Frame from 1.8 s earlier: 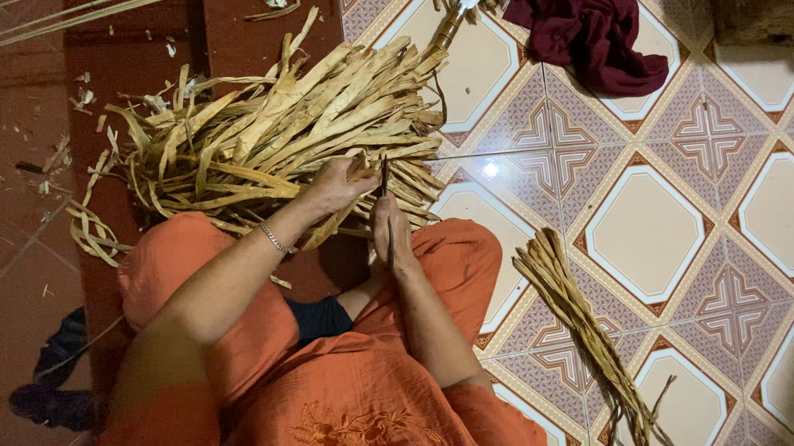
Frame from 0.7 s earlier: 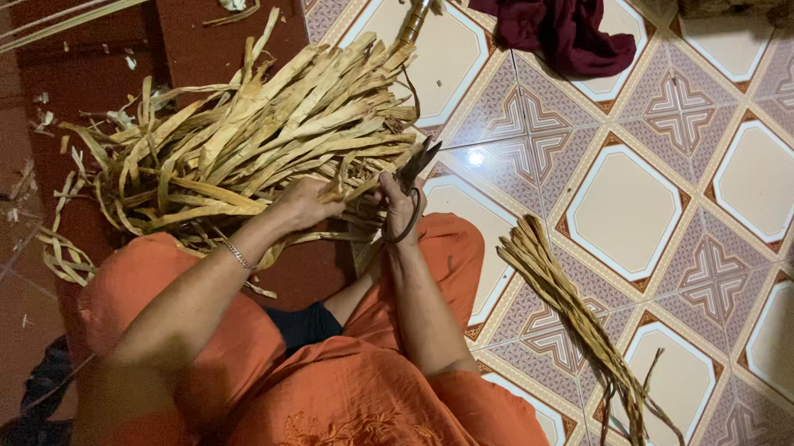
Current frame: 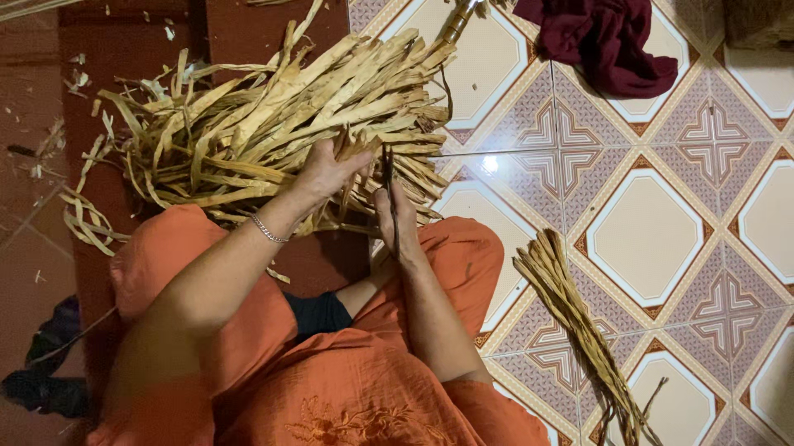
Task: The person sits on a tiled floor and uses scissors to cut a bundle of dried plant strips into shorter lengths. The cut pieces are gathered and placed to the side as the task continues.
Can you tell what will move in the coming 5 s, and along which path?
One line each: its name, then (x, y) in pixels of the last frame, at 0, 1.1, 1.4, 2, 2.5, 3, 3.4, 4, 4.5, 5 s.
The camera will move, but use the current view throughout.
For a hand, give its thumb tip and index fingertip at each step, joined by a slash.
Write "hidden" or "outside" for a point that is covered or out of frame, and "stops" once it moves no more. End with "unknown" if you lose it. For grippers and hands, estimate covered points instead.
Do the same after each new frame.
black scissors: (388, 186) (406, 191) (408, 187) (405, 190) (388, 192) (385, 193) (388, 191) (386, 188) (389, 185) (387, 192)
handful of dried plant strips: (292, 180) (265, 148) (264, 149) (273, 176) (273, 173) (272, 175) (276, 177) (209, 135) (215, 142) (264, 170)
left hand: (368, 158)/(365, 159) (349, 123)/(347, 117) (355, 127)/(354, 127) (368, 168)/(361, 162) (378, 162)/(362, 166) (381, 166)/(369, 168) (381, 171)/(367, 178) (282, 87)/(287, 94) (306, 92)/(294, 108) (376, 172)/(361, 168)
right hand: (380, 189)/(378, 184) (412, 180)/(387, 182) (408, 175)/(389, 177) (398, 181)/(392, 186) (388, 188)/(379, 189) (384, 191)/(379, 194) (388, 193)/(383, 196) (395, 182)/(382, 190) stops

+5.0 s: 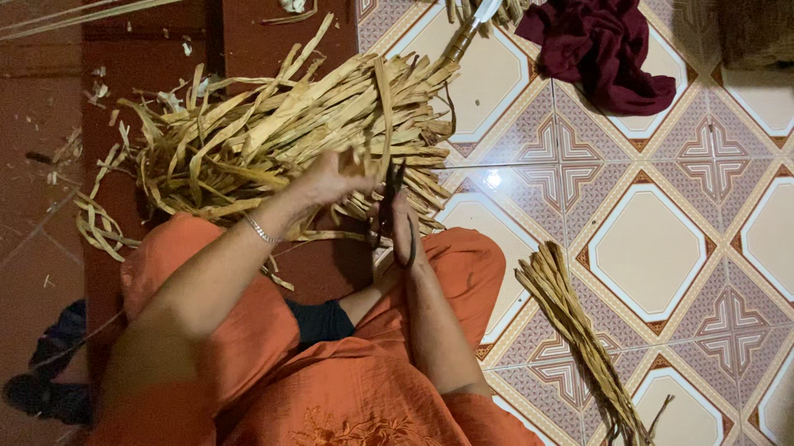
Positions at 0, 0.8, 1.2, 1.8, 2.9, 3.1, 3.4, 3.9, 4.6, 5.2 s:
black scissors: (392, 203) (372, 219) (390, 208) (390, 207) (384, 201) (379, 203) (368, 208) stops
handful of dried plant strips: (273, 181) (279, 172) (283, 187) (284, 191) (280, 184) (294, 183) (334, 197) (453, 167) outside (416, 137)
left hand: (382, 184)/(367, 181) (353, 128)/(341, 140) (383, 173)/(368, 172) (385, 182)/(375, 181) (381, 170)/(372, 161) (411, 186)/(409, 180) (450, 252)/(484, 222) (303, 184)/(326, 157) (331, 203)/(326, 151) (500, 17)/(499, 18)
right hand: (400, 192)/(376, 208) (353, 224)/(354, 221) (390, 204)/(380, 211) (387, 209)/(383, 219) (374, 210)/(394, 176) (388, 222)/(404, 183) (474, 235)/(460, 183) (659, 181)/(638, 167) outside (481, 16)/outside

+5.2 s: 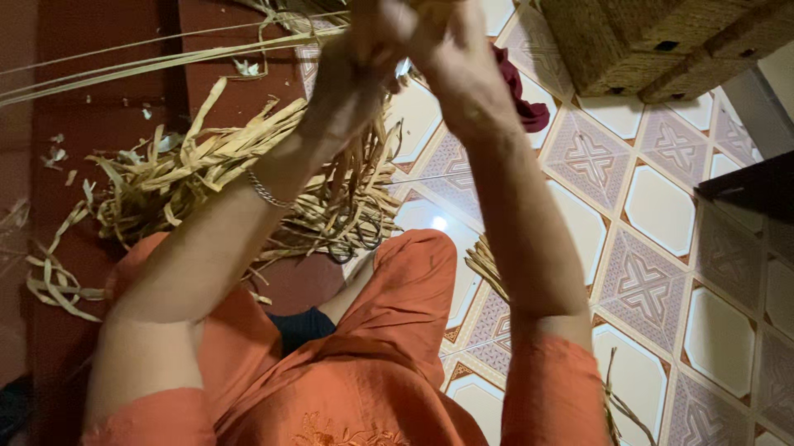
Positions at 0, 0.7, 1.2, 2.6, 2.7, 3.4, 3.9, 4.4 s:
black scissors: (354, 232) (354, 232) (354, 232) (337, 204) (336, 204) (336, 203) (336, 203) (339, 210)
handful of dried plant strips: (366, 124) (213, 155) (234, 193) (225, 198) (221, 199) stops
left hand: (406, 45)/(406, 50) (99, 101)/(141, 116) (310, 209)/(305, 188) (302, 148)/(299, 152) (302, 155)/(297, 152) (292, 149)/(286, 148) (300, 156)/(296, 154) (304, 158)/(298, 163)
right hand: (394, 35)/outside (367, 201)/(371, 198) (346, 178)/(353, 179) (320, 231)/(338, 217) (326, 230)/(341, 219) (363, 229)/(371, 226) (328, 209)/(325, 198) (351, 242)/(360, 222)

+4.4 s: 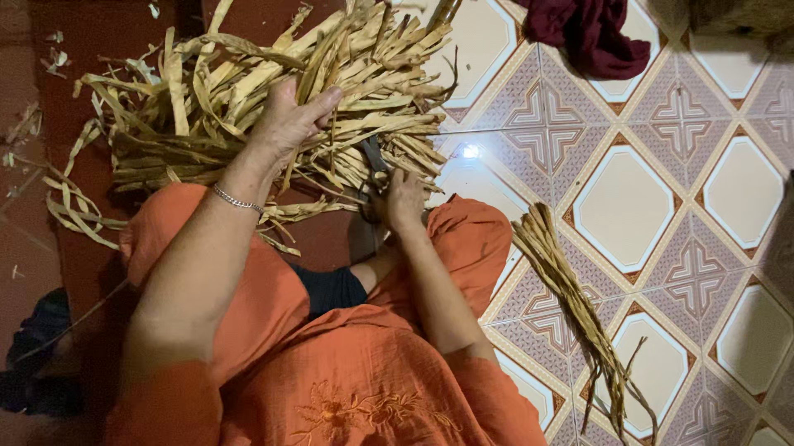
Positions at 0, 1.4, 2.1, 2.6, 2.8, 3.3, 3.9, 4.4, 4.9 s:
black scissors: (380, 173) (411, 157) (420, 155) (429, 168) (429, 169) (452, 161) (456, 153) (472, 160) (489, 141)
handful of dried plant strips: (242, 146) (244, 136) (250, 144) (255, 144) (258, 150) (261, 148) (261, 151) (256, 150) (250, 148)
left hand: (340, 94)/(332, 98) (335, 83)/(330, 70) (344, 101)/(342, 95) (346, 104)/(340, 102) (352, 116)/(353, 107) (358, 124)/(363, 109) (343, 123)/(352, 106) (350, 129)/(352, 115) (339, 143)/(346, 131)
right hand: (383, 189)/(396, 168) (408, 153)/(392, 166) (427, 137)/(398, 154) (438, 162)/(394, 143) (448, 145)/(381, 129) (465, 141)/(414, 134) (428, 146)/(431, 136) (461, 140)/(427, 154) (459, 136)/(431, 141)

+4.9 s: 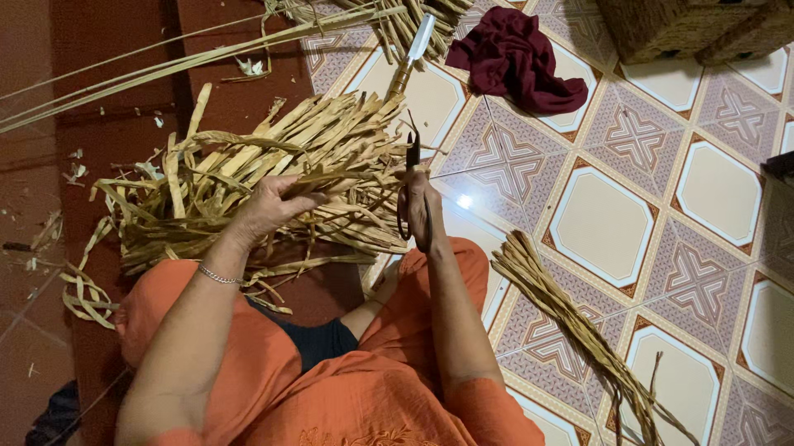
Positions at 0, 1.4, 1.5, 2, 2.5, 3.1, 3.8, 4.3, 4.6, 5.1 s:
black scissors: (412, 176) (393, 202) (388, 204) (400, 194) (386, 214) (404, 213) (365, 226) (367, 221) (381, 225) (362, 226)
left hand: (317, 204)/(323, 192) (323, 190)/(320, 181) (328, 193)/(326, 183) (338, 201)/(336, 186) (329, 190)/(323, 193) (317, 181)/(318, 185) (322, 187)/(323, 186) (325, 193)/(320, 193) (319, 179)/(317, 186) (332, 195)/(324, 202)
right hand: (419, 181)/(400, 190) (382, 209)/(387, 186) (377, 210)/(386, 181) (397, 199)/(391, 208) (377, 215)/(386, 216) (420, 200)/(381, 204) (372, 217)/(358, 240) (376, 213)/(355, 230) (375, 226)/(366, 221) (352, 226)/(366, 230)

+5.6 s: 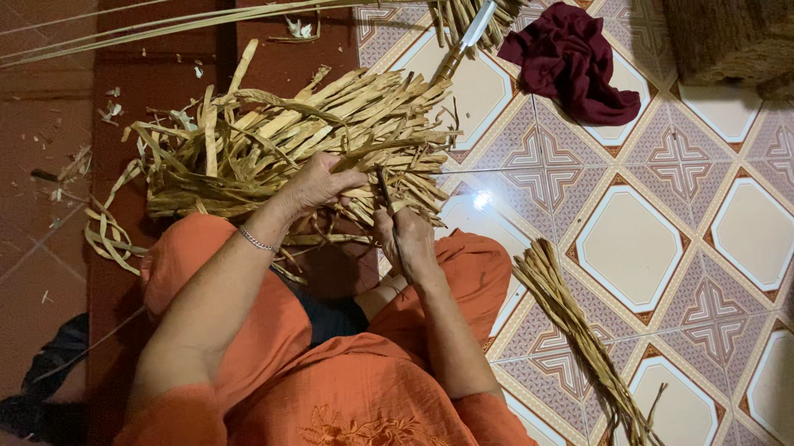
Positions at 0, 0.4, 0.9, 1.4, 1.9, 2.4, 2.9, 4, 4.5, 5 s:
black scissors: (390, 211) (388, 213) (387, 213) (397, 208) (401, 208) (396, 207) (405, 205) (400, 230) stops
handful of dried plant strips: (268, 192) (267, 192) (268, 194) (272, 195) (274, 198) (273, 198) (274, 199) (319, 211) (475, 222) (587, 343)
left hand: (365, 179)/(363, 185) (365, 173)/(363, 167) (368, 176)/(363, 171) (359, 157)/(366, 178) (367, 176)/(366, 185) (368, 176)/(352, 195) (368, 178)/(378, 172) (400, 183)/(393, 197) (380, 202)/(378, 159) (357, 209)/(361, 187)
right hand: (380, 211)/(389, 213) (382, 212)/(384, 219) (385, 214)/(384, 214) (386, 212)/(396, 211) (393, 207)/(404, 216) (392, 205)/(395, 216) (414, 198)/(396, 211) (346, 239)/(355, 197) (561, 237)/(548, 233) (678, 397)/(667, 392)

